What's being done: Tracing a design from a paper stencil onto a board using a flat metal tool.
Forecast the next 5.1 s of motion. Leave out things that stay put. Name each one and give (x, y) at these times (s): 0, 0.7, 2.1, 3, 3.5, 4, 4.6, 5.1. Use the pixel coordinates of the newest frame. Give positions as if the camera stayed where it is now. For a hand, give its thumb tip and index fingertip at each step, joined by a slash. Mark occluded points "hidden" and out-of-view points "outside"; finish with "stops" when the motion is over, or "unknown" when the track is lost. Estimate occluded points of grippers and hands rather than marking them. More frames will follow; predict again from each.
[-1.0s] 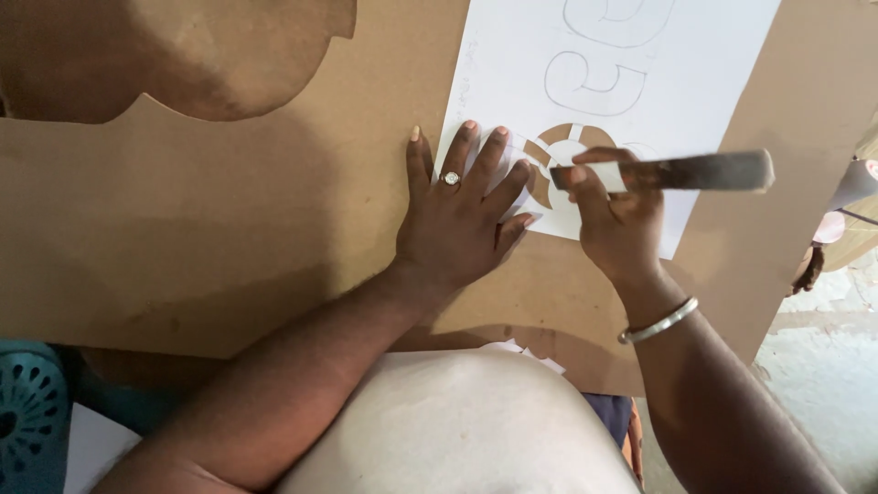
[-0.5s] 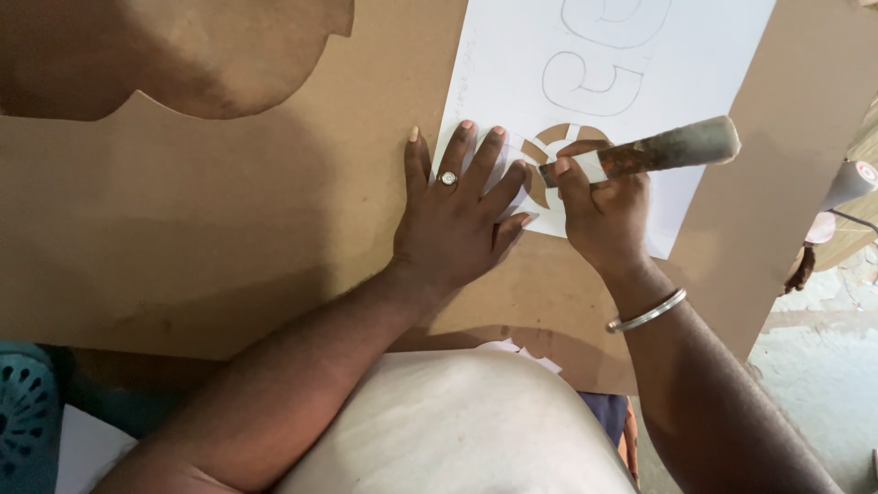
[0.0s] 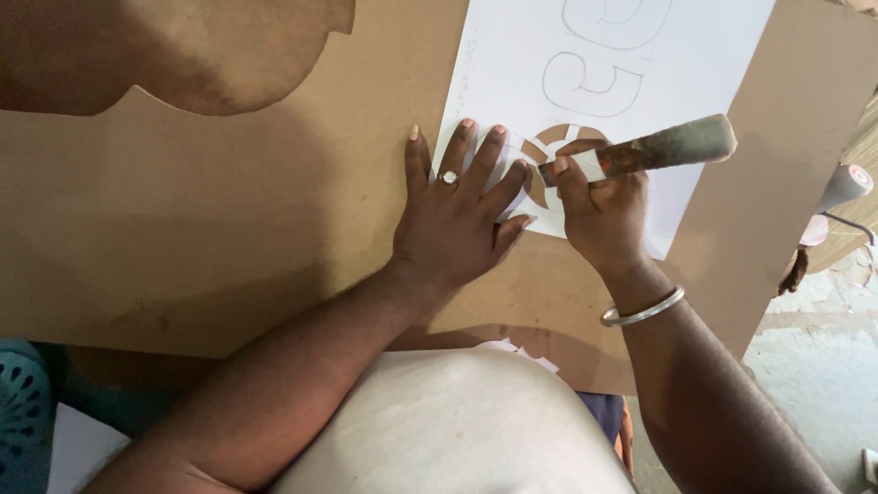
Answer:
flat metal cutting tool: (638, 152) (617, 128) (606, 134) (605, 136) (600, 138) (606, 135) (651, 210) (647, 218)
white paper stencil: (604, 88) (604, 88) (604, 88) (604, 88) (604, 88) (604, 88) (672, 41) (671, 47)
left hand: (525, 223)/(521, 168) (523, 219)/(518, 162) (519, 219)/(512, 162) (523, 220)/(514, 165) (521, 222)/(511, 166) (519, 222)/(510, 167) (506, 205)/(521, 148) (519, 233)/(529, 175)
right hand: (559, 157)/(559, 154) (550, 152)/(557, 168) (540, 159)/(541, 154) (544, 166)/(546, 157) (543, 171)/(547, 163) (551, 176)/(551, 166) (574, 194)/(574, 184) (577, 202)/(577, 189)

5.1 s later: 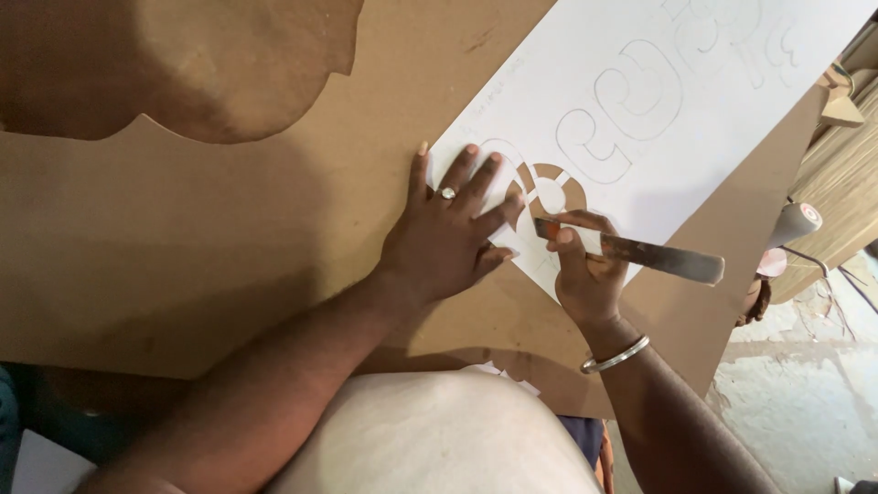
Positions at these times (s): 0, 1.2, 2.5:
flat metal cutting tool: (628, 248) (644, 291) (709, 251)
white paper stencil: (648, 99) (628, 117) (591, 113)
left hand: (509, 258)/(519, 204) (511, 272)/(507, 208) (511, 280)/(502, 227)
right hand: (564, 231)/(564, 219) (578, 259)/(581, 248) (668, 211)/(679, 202)

